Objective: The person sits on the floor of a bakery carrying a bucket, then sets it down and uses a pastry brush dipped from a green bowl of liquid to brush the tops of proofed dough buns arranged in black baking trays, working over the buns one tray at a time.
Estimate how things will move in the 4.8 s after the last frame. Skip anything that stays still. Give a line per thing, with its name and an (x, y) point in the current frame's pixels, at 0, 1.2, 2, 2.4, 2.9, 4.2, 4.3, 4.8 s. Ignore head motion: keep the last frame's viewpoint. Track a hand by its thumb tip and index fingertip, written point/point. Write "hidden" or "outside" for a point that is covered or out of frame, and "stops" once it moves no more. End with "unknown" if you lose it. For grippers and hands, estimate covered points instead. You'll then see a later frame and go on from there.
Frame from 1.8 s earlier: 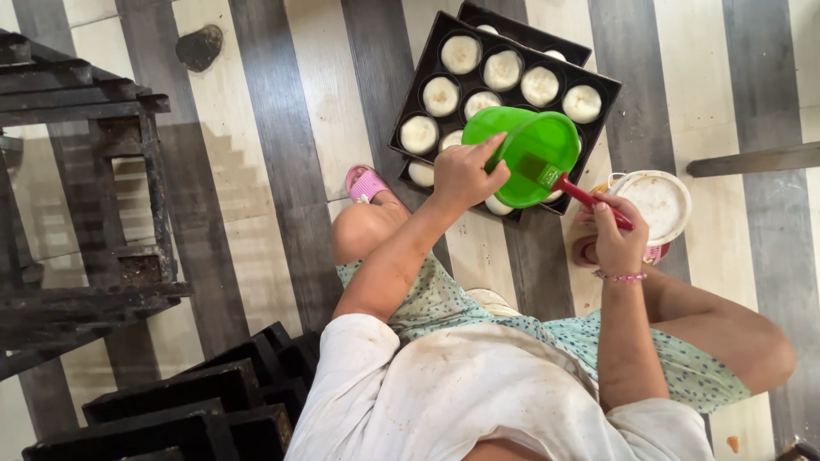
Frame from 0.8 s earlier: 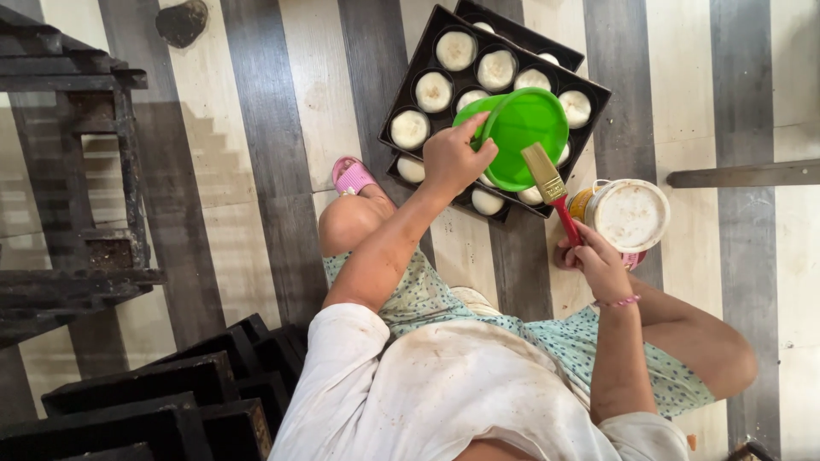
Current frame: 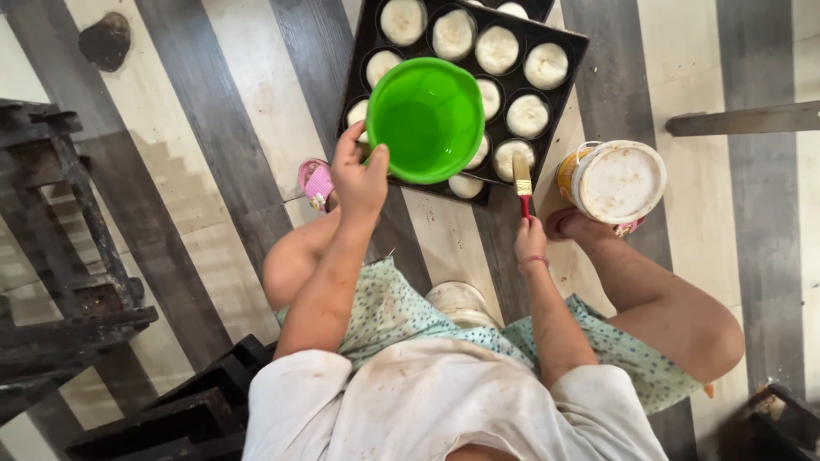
green plastic dipper: (425, 120) (401, 129) (379, 120) (377, 121) (343, 99) (287, 75) (285, 76) (267, 79)
red-handled pastry brush: (524, 192) (526, 193) (484, 173) (502, 178) (483, 180) (455, 173) (457, 162) (435, 150)
left hand: (384, 146)/(368, 121) (359, 166)/(344, 144) (343, 163)/(326, 144) (341, 162)/(325, 143) (313, 149)/(293, 134) (265, 142)/(249, 126) (266, 145)/(249, 131) (261, 153)/(242, 139)
right hand: (527, 214)/(527, 213) (532, 213)/(536, 212) (498, 192)/(500, 181) (509, 200)/(513, 191) (493, 201)/(497, 192) (469, 192)/(472, 179) (467, 186)/(471, 174) (448, 169)/(450, 156)

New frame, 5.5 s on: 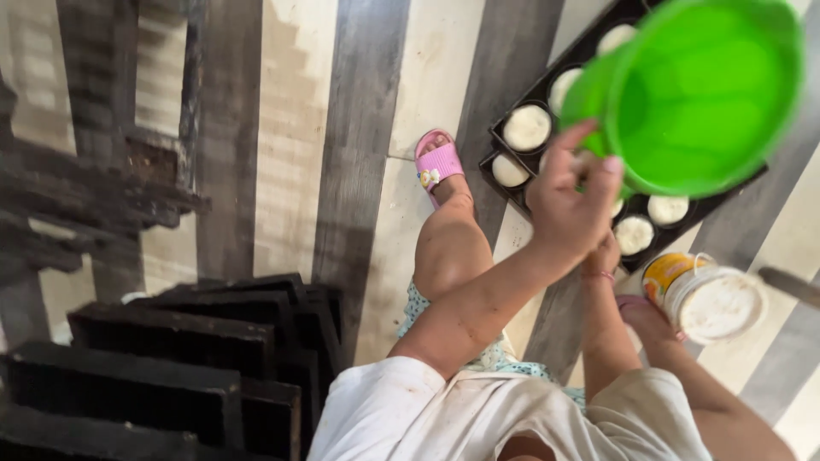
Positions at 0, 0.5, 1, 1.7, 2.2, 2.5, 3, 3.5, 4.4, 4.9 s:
green plastic dipper: (689, 97) (719, 166) (700, 153) (713, 161) (716, 162) (716, 161) (713, 158) (715, 158) (722, 161) (736, 184)
red-handled pastry brush: (553, 165) (544, 151) (552, 164) (538, 162) (588, 109) (580, 121) (588, 114) (596, 144) (624, 124) (600, 162)
left hand: (598, 160)/(580, 127) (704, 184)/(699, 145) (696, 188)/(687, 148) (711, 194)/(703, 151) (711, 190)/(702, 147) (709, 192)/(704, 147) (706, 189)/(702, 143) (709, 189)/(704, 144) (715, 190)/(708, 151) (740, 213)/(738, 173)
right hand: (590, 226)/(590, 216) (552, 179)/(554, 168) (567, 192)/(568, 180) (555, 189)/(556, 177) (589, 146)/(591, 131) (589, 150)/(592, 136) (597, 143)/(603, 128) (609, 170)/(612, 157) (622, 162)/(625, 149) (618, 185)/(622, 175)

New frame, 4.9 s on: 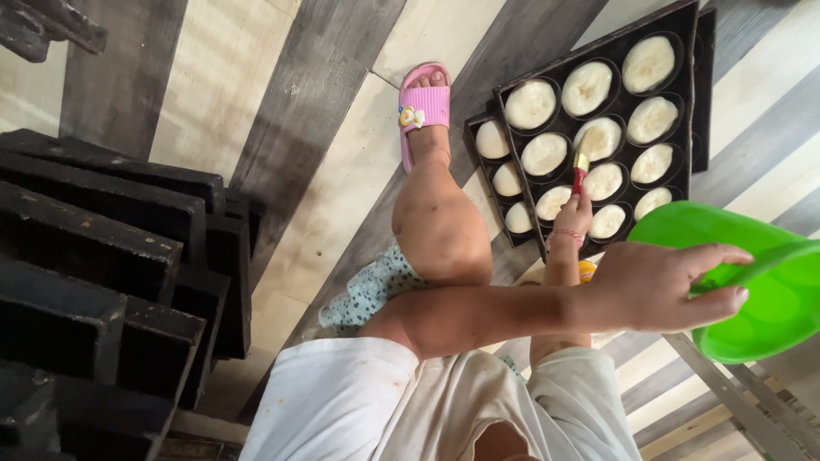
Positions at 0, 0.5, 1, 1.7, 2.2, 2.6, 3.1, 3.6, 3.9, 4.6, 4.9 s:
green plastic dipper: (743, 274) (739, 284) (745, 278) (753, 282) (700, 303) (692, 330) (699, 304) (713, 236) (703, 188) (684, 180) (687, 182)
red-handled pastry brush: (580, 166) (589, 176) (585, 163) (783, 350) (672, 349) (671, 364) (690, 398) (681, 310) (596, 218) (557, 208) (591, 212)
left hand: (740, 305)/(744, 262) (738, 304)/(745, 265) (736, 305)/(743, 262) (689, 253)/(705, 224) (656, 258)/(673, 242) (664, 283)/(678, 269) (664, 252)/(675, 246) (651, 194)/(667, 186) (625, 171)/(640, 153) (621, 173)/(627, 152) (619, 172)/(628, 149)
right hand: (587, 196)/(592, 186) (582, 204)/(586, 194) (584, 192)/(590, 181) (714, 366)/(717, 367) (666, 402)/(678, 390) (692, 381)/(698, 374) (666, 439)/(682, 443) (622, 339)/(635, 336) (569, 247)/(577, 237) (539, 239)/(546, 231) (564, 244)/(570, 235)

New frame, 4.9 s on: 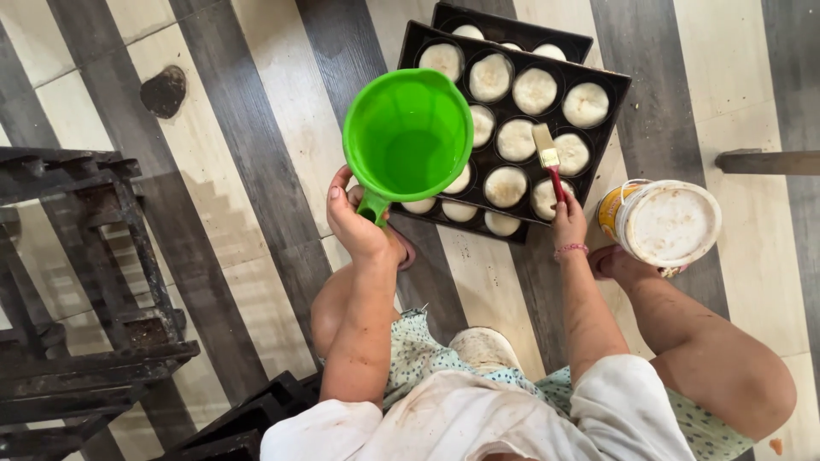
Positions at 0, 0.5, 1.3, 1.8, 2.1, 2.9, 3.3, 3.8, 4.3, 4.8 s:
green plastic dipper: (407, 136) (410, 132) (437, 136) (434, 139) (428, 137) (416, 128) (426, 115) (422, 115) (455, 151) (485, 182)
red-handled pastry brush: (550, 161) (524, 163) (566, 175) (566, 195) (582, 188) (596, 117) (592, 143) (593, 134) (629, 134) (525, 203)
left hand: (332, 189)/(353, 164) (338, 183)/(357, 159) (363, 183)/(379, 161) (360, 182)/(378, 160) (355, 182)/(373, 160) (352, 171)/(366, 149) (357, 157)/(372, 138) (356, 163)/(367, 143) (401, 171)/(402, 154) (426, 188)/(433, 170)
right hand: (559, 202)/(560, 191) (536, 199)/(539, 188) (569, 211)/(574, 201) (575, 228)/(576, 220) (584, 226)/(587, 218) (592, 159)/(595, 149) (592, 180)/(593, 170) (596, 171)/(594, 169) (642, 199)/(633, 184) (560, 211)/(565, 198)

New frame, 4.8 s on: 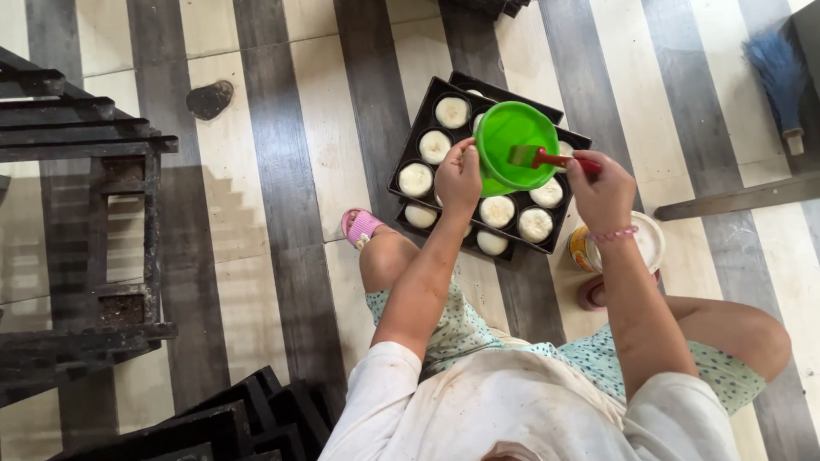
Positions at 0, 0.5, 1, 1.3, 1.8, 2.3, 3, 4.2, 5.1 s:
green plastic dipper: (515, 149) (521, 113) (520, 91) (510, 80) (477, 94) (475, 93) (438, 85) (423, 89) (414, 83)
red-handled pastry brush: (548, 159) (556, 133) (575, 119) (568, 123) (539, 148) (529, 171) (531, 171) (507, 158) (466, 137)
left hand: (470, 148)/(473, 141) (478, 116)/(477, 117) (469, 109)/(474, 113) (463, 103)/(468, 110) (429, 119)/(436, 123) (423, 118)/(431, 128) (396, 123)/(403, 133) (385, 130)/(393, 138) (381, 130)/(389, 135)
right hand: (575, 161)/(578, 155) (597, 162)/(597, 148) (620, 168)/(620, 154) (603, 172)/(606, 154) (553, 172)/(547, 173) (543, 195)/(539, 196) (545, 193)/(539, 194) (522, 181)/(518, 184) (481, 151)/(478, 153)

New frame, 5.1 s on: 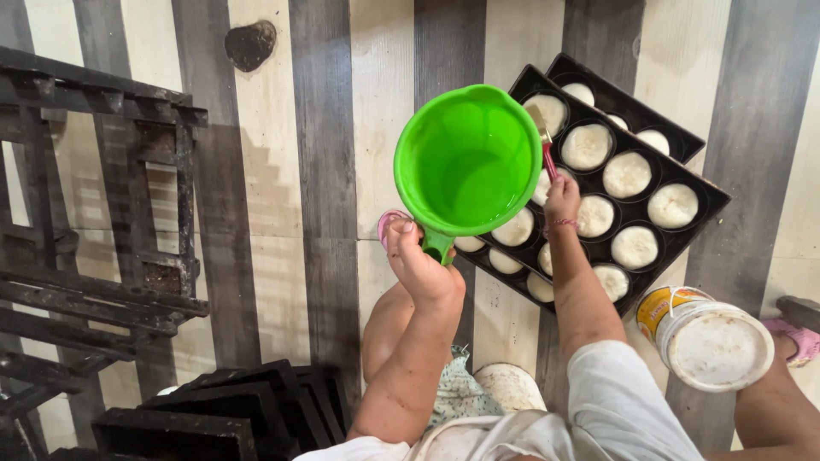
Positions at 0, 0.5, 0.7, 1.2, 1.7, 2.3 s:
green plastic dipper: (466, 161) (462, 160) (463, 165) (459, 162) (490, 168) (583, 263)
red-handled pastry brush: (546, 149) (559, 135) (561, 142) (554, 160) (630, 159) (609, 281)
left hand: (406, 225)/(416, 230) (400, 225)/(412, 229) (401, 227)/(411, 232) (401, 228)/(411, 233) (426, 218)/(436, 224) (497, 254)/(500, 269)
right hand: (560, 173)/(555, 172) (576, 168)/(569, 171) (574, 181)/(568, 183) (572, 198)/(567, 200) (644, 218)/(630, 221) (689, 340)/(679, 327)

